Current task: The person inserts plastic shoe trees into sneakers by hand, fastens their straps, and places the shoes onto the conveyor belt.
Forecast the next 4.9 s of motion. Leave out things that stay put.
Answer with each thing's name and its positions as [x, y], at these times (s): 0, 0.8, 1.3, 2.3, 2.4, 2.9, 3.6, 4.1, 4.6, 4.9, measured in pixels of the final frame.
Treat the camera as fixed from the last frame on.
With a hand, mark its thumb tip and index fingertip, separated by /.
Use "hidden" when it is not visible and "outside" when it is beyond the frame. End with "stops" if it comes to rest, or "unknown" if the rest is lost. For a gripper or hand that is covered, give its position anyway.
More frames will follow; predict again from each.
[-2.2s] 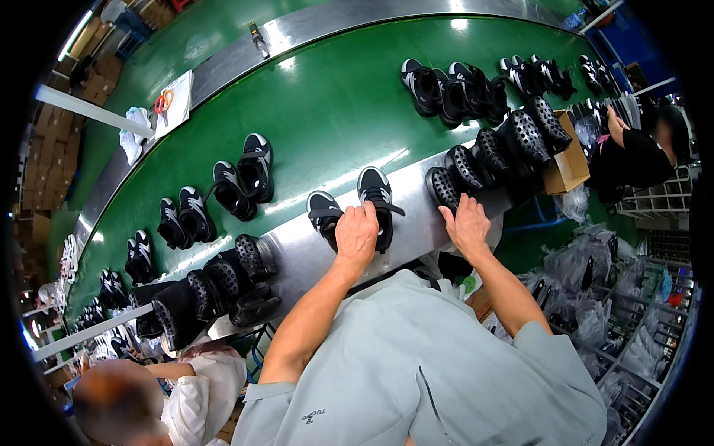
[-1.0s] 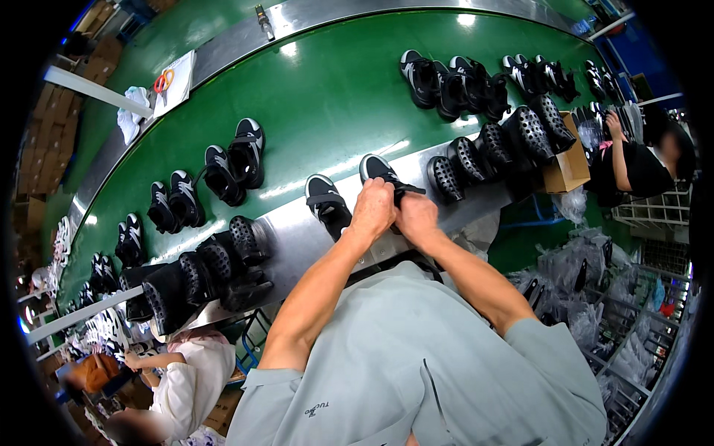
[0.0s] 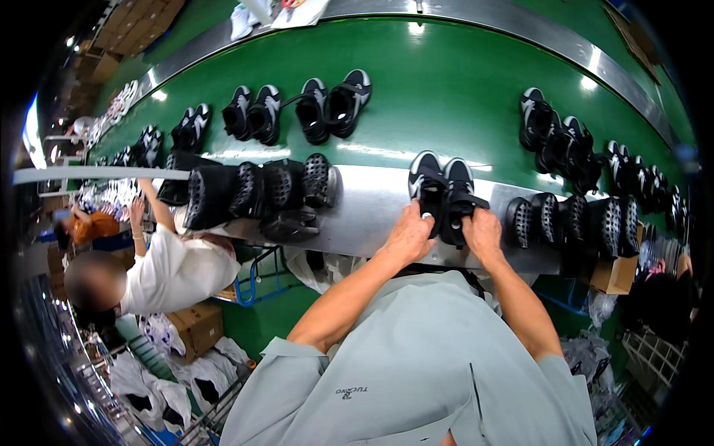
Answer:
black and grey sneaker: [427, 190] [416, 173] [425, 187] [414, 188] [413, 189] [415, 190] [411, 193] [407, 202] [410, 216] [403, 225]
black perforated plastic shoe tree: [519, 221] [417, 191] [432, 228] hidden hidden hidden hidden hidden hidden hidden
left hand: [431, 242]/[428, 223] [404, 226]/[397, 206] [430, 197]/[425, 190] [419, 202]/[414, 187] [416, 213]/[400, 185] [405, 208]/[403, 191] [408, 226]/[407, 222] [393, 228]/[392, 215] [375, 226]/[386, 199] [367, 222]/[389, 195]
right hand: [465, 214]/[473, 216] [409, 201]/[399, 203] [422, 249]/[447, 239] [423, 209]/[429, 202] [430, 210]/[439, 196] [421, 208]/[432, 189] [418, 223]/[425, 216] [416, 224]/[423, 214] [411, 231]/[416, 225] [419, 224]/[418, 227]

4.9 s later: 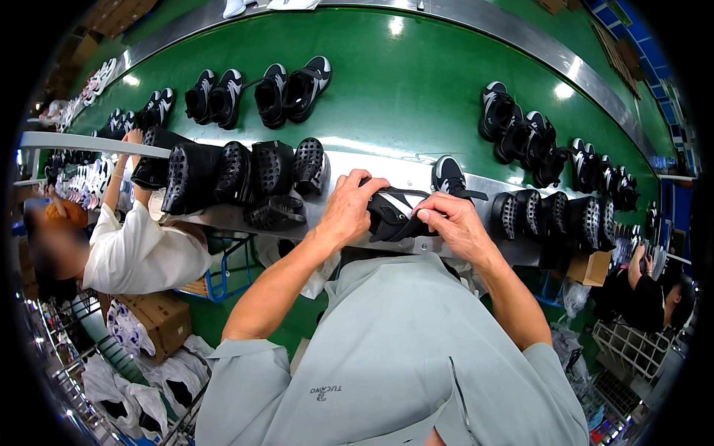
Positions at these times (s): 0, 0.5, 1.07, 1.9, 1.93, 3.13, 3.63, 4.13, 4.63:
black and grey sneaker: [398, 213] [397, 229] [376, 190] [377, 183] stops
black and grey sneaker: [451, 181] [451, 181] [451, 181] [451, 181] [451, 181] [454, 197] [454, 202] [447, 202] [438, 198]
left hand: [358, 209]/[383, 182] [362, 206]/[393, 193] [348, 208]/[350, 182] [364, 210]/[354, 207] [368, 212]/[358, 208] [431, 210]/[418, 210] [429, 209]/[417, 214] [419, 202]/[408, 210] [414, 200]/[405, 207]
right hand: [419, 212]/[416, 216] [397, 210]/[400, 212] [400, 197]/[404, 189] [444, 211]/[445, 209] [458, 215]/[460, 213] [422, 219]/[420, 224] [459, 202]/[449, 206] [441, 193]/[444, 204] [433, 209]/[431, 216]

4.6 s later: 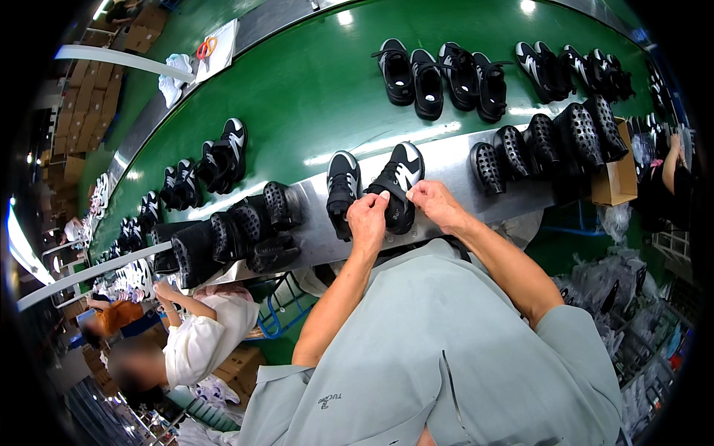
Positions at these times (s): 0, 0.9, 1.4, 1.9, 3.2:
black and grey sneaker: [344, 192] [340, 189] [316, 155] [284, 137] [284, 137]
black and grey sneaker: [398, 185] [368, 175] [348, 141] [307, 116] [307, 116]
black and grey sneaker: [396, 71] [396, 71] [396, 71] [396, 71] [357, 170]
black and grey sneaker: [426, 85] [426, 85] [426, 85] [426, 85] [408, 169]
black and grey sneaker: [459, 76] [459, 76] [446, 71] [475, 52] [475, 52]
black and grey sneaker: [490, 87] [490, 87] [477, 75] [504, 77] [504, 77]
left hand: [385, 194]/[382, 203] [368, 232]/[377, 210] [357, 184]/[350, 173] [375, 126]/[379, 106] [406, 174]/[402, 170]
right hand: [406, 194]/[408, 202] [388, 199]/[388, 180] [460, 109]/[466, 95] [435, 132]/[442, 108] [486, 192]/[507, 186]

